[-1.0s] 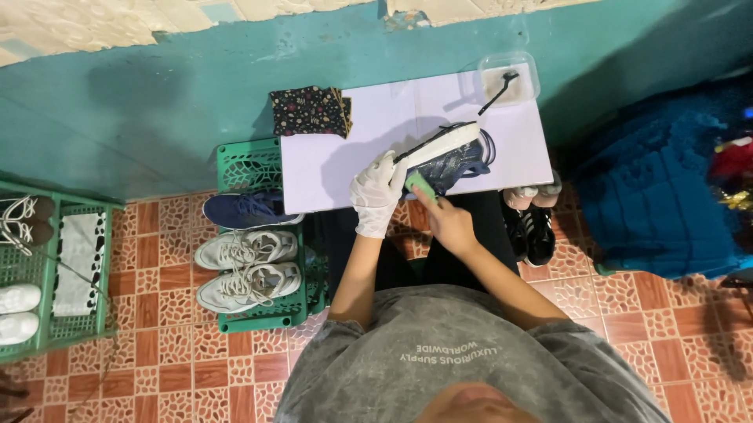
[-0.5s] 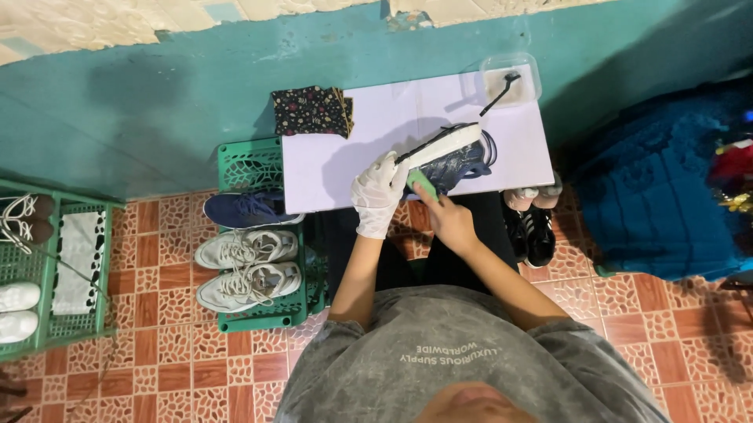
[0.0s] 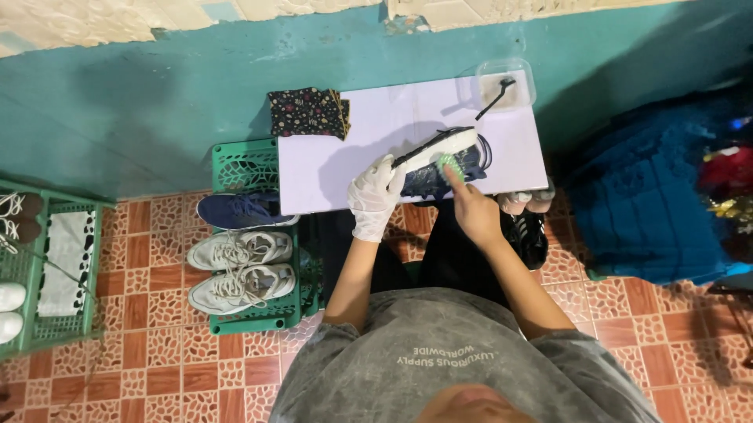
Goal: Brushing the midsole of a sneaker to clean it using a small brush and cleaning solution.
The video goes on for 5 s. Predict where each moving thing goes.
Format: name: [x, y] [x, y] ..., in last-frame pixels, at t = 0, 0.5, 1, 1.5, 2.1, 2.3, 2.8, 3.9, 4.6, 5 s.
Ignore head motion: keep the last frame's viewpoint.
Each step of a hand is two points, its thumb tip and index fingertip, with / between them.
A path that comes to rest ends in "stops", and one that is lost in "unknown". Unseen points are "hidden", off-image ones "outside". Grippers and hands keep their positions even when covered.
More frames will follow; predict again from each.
green scrub brush: [449, 168] [473, 153] [481, 156] [484, 150] [464, 160] [442, 179] [435, 185] [430, 179] [420, 192] [419, 175]
right hand: [460, 189]/[450, 165] [480, 178]/[474, 149] [483, 177]/[482, 146] [482, 176]/[481, 144] [471, 190]/[468, 155] [441, 208]/[446, 173] [443, 209]/[436, 182] [433, 204]/[422, 178] [429, 216]/[416, 192] [426, 203]/[414, 175]

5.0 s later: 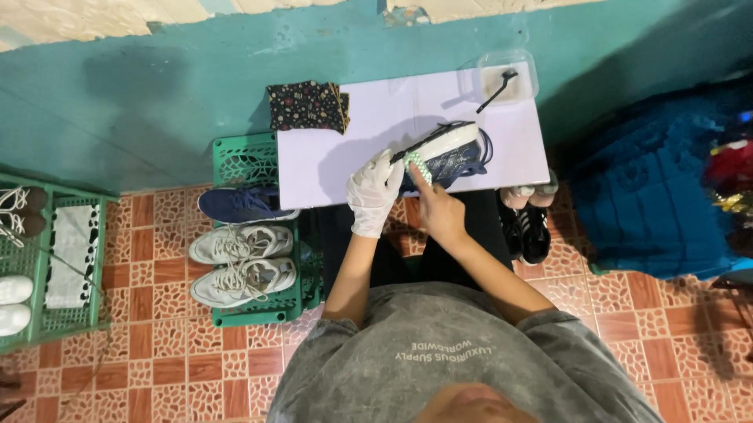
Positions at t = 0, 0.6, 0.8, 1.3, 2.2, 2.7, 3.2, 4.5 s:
navy sneaker with white midsole: [438, 157] [436, 156] [432, 158] [432, 162] [433, 159] [432, 159] [434, 155] [439, 141]
green scrub brush: [418, 168] [405, 187] [403, 190] [391, 212] [413, 188] [401, 183] [419, 158] [405, 145]
left hand: [405, 161]/[390, 153] [399, 159]/[392, 150] [398, 163]/[390, 153] [396, 164]/[391, 154] [394, 164]/[388, 154] [395, 166]/[389, 156] [397, 167]/[389, 152] [393, 162]/[388, 137]
right hand: [425, 197]/[413, 169] [416, 213]/[403, 188] [416, 215]/[402, 191] [405, 229]/[393, 210] [415, 210]/[411, 187] [416, 203]/[403, 179] [426, 185]/[413, 160] [407, 165]/[397, 139]

